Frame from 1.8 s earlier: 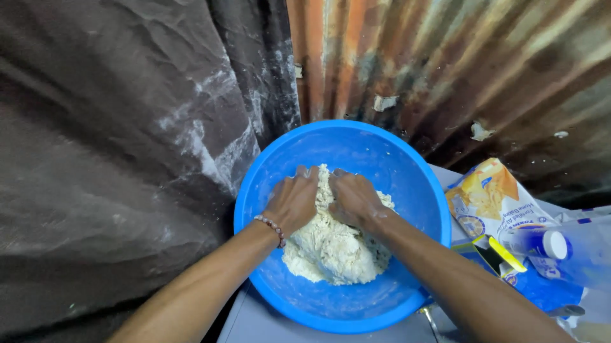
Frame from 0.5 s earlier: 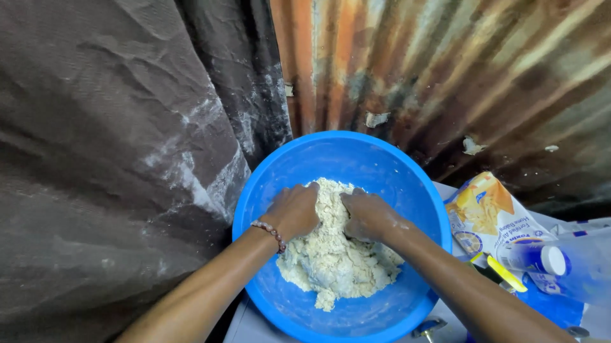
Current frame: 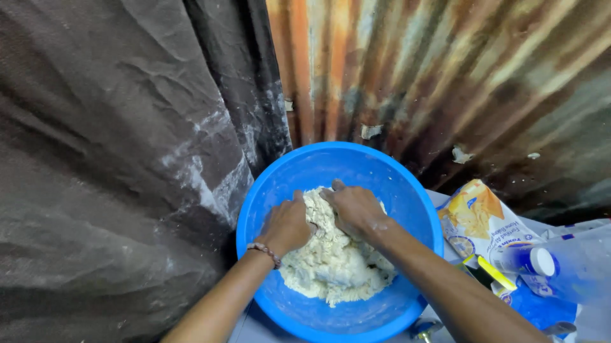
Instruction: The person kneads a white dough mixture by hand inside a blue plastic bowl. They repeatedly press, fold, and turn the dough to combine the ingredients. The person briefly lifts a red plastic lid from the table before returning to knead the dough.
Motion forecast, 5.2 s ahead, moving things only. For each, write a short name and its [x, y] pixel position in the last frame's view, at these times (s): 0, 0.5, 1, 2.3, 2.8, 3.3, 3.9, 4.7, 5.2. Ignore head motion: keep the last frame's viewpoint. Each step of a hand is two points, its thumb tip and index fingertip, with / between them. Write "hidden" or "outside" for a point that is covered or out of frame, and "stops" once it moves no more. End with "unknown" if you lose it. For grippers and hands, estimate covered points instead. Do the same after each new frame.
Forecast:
white dough: [334, 252] [334, 240] [335, 245] [333, 244] [342, 234] [331, 239] [340, 239] [342, 254] [340, 260]
left hand: [313, 226]/[300, 199] [323, 212]/[286, 215] [320, 217]/[318, 199] [321, 215]/[316, 179] [327, 205]/[323, 182] [309, 214]/[307, 179] [317, 224]/[326, 204] [317, 220]/[310, 211] [316, 209]/[311, 190]
right hand: [341, 207]/[322, 190] [373, 212]/[355, 182] [354, 229]/[349, 187] [343, 222]/[354, 180] [347, 206]/[338, 174] [344, 201]/[324, 182] [343, 229]/[347, 188] [346, 214]/[344, 181] [324, 192]/[325, 188]

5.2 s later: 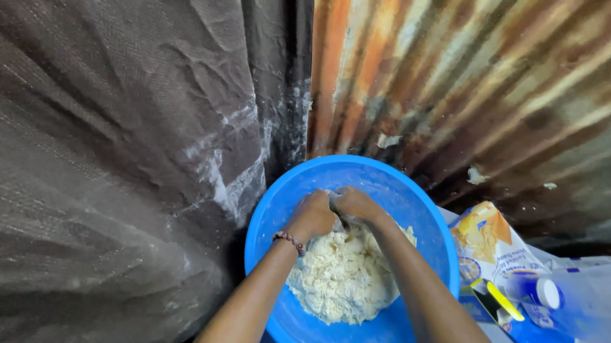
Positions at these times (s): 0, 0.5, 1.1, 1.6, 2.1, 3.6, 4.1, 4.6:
white dough: [344, 270] [346, 270] [345, 269] [348, 257] [342, 259] [347, 272] [357, 280] [363, 287]
left hand: [328, 217]/[323, 197] [340, 226]/[343, 203] [325, 235]/[327, 214] [334, 214]/[338, 183] [332, 238]/[332, 195] [350, 219]/[342, 221] [390, 231]/[377, 234] [410, 240]/[390, 237]
right hand: [332, 199]/[332, 194] [352, 208]/[342, 209] [354, 233]/[334, 201] [364, 214]/[352, 175] [368, 245]/[365, 214] [384, 232]/[382, 229] [441, 259]/[440, 230] outside

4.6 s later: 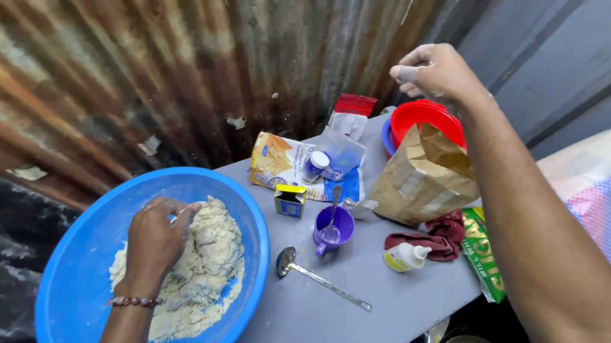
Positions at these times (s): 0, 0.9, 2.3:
red plastic bowl: [428, 124] [428, 124] [387, 61]
left hand: [197, 204]/[190, 214] [186, 208]/[187, 213] [156, 214]/[167, 224]
right hand: [391, 73]/[398, 75] [459, 138]/[462, 146] [432, 55]/[426, 55]

